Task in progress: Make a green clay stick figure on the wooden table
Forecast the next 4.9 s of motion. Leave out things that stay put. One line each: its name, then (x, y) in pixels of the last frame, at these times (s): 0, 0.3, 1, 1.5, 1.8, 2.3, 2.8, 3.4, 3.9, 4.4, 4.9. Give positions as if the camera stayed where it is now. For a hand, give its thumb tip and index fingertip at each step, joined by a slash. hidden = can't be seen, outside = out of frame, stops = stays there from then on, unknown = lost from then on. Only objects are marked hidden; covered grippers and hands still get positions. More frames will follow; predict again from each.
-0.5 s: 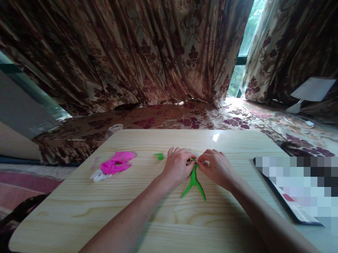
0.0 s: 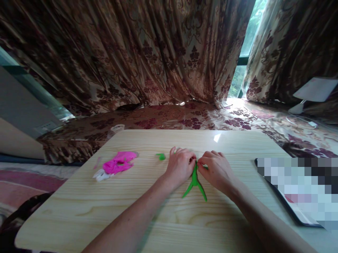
left hand: (195, 160)/(197, 162) (188, 159)/(188, 162) (190, 162)/(191, 166) (189, 160)/(191, 163) (189, 161)/(190, 165) (193, 162)/(190, 165) (192, 162)/(190, 166) (192, 158)/(190, 160) (191, 159)/(190, 164) (187, 154)/(187, 158) (152, 146)/(153, 147)
right hand: (201, 163)/(200, 167) (207, 164)/(200, 165) (207, 164)/(199, 165) (202, 160)/(194, 159) (194, 160)/(191, 160) (198, 161)/(198, 163) (198, 159)/(197, 162) (199, 156)/(199, 161) (199, 159)/(200, 164) (198, 157)/(198, 160) (210, 152)/(207, 155)

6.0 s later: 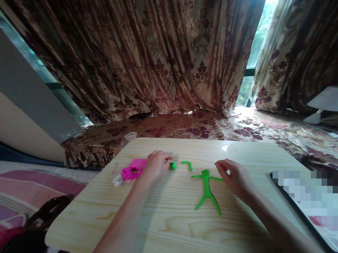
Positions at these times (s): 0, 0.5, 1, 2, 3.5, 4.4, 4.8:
thick green clay strip: (188, 164) (192, 165) (207, 169) (206, 169) (205, 172) (185, 167) (183, 169)
left hand: (170, 160)/(173, 159) (191, 165)/(193, 166) (205, 168)/(209, 169) (205, 168)/(209, 170) (206, 169)/(209, 171) (189, 166)/(190, 162) (190, 165)/(191, 164)
right hand: (220, 167)/(216, 168) (220, 166)/(215, 167) (213, 173)/(206, 167) (211, 174)/(205, 167) (210, 174)/(204, 168) (222, 163)/(221, 160) (224, 163)/(219, 159)

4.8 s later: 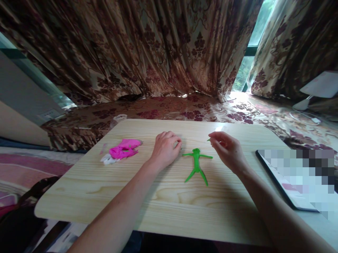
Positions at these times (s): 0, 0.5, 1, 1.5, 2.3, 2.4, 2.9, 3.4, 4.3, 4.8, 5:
green clay stick figure: (196, 163) (198, 160) (198, 146) (204, 126) (201, 142) (201, 143) (199, 144) (200, 144) (202, 140) (196, 140) (191, 138)
left hand: (181, 143)/(182, 143) (202, 159)/(194, 162) (198, 147)/(195, 149) (205, 126)/(201, 129) (203, 136)/(204, 135) (203, 136)/(204, 135) (203, 137)/(204, 136) (203, 137)/(204, 136) (192, 132)/(192, 134) (196, 135)/(197, 135) (189, 131)/(191, 132)
right hand: (213, 140)/(209, 137) (214, 145)/(209, 143) (213, 148)/(208, 148) (208, 138)/(204, 134) (202, 141)/(195, 140) (202, 141)/(195, 141) (200, 142)/(194, 146) (201, 142)/(195, 144) (204, 141)/(201, 146) (200, 144)/(193, 142) (203, 143)/(198, 141)

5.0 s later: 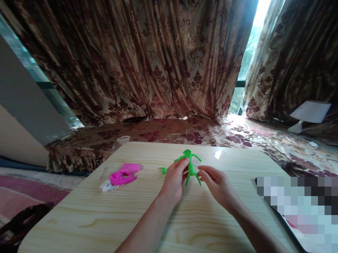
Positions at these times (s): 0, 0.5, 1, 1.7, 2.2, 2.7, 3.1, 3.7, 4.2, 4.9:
green clay stick figure: (191, 167) (195, 169) (195, 170) (199, 173) (198, 172) (196, 171) (199, 172) (201, 173) (198, 173) (197, 188)
left hand: (189, 159)/(191, 160) (194, 164)/(195, 164) (195, 164)/(196, 163) (200, 167)/(202, 167) (199, 166)/(200, 167) (196, 164)/(198, 164) (199, 166)/(198, 162) (196, 164)/(196, 160) (198, 182)/(189, 165) (192, 181)/(189, 178)
right hand: (202, 171)/(198, 168) (205, 170)/(209, 164) (206, 172)/(200, 166) (208, 169)/(205, 166) (208, 170)/(207, 165) (210, 166)/(207, 163) (204, 171)/(202, 162) (202, 173)/(201, 162) (201, 173)/(199, 164) (210, 175)/(208, 174)

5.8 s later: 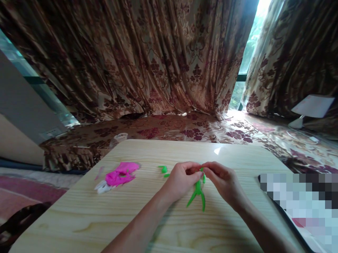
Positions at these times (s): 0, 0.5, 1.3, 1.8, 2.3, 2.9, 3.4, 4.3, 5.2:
left hand: (203, 173)/(205, 168) (201, 170)/(201, 177) (201, 169)/(204, 171) (201, 170)/(203, 166) (184, 156)/(210, 159) (177, 154)/(203, 153) (184, 155)/(205, 156) (199, 165)/(201, 167) (200, 167)/(201, 166)
right hand: (205, 171)/(202, 169) (205, 173)/(201, 169) (208, 168)/(203, 165) (205, 173)/(201, 160) (190, 186)/(188, 161) (185, 181)/(182, 156) (194, 164)/(192, 148) (205, 169)/(200, 167) (204, 168)/(202, 165)

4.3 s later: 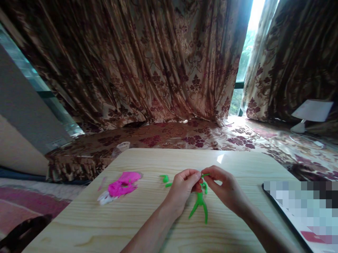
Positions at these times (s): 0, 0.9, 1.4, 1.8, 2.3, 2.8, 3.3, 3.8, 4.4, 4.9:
right hand: (207, 177)/(202, 176) (206, 177)/(204, 173) (207, 176)/(205, 173) (210, 173)/(206, 171) (208, 177)/(205, 171) (209, 175)/(205, 174) (208, 175)/(205, 172) (206, 177)/(202, 175) (207, 177)/(202, 168) (211, 173)/(207, 171)

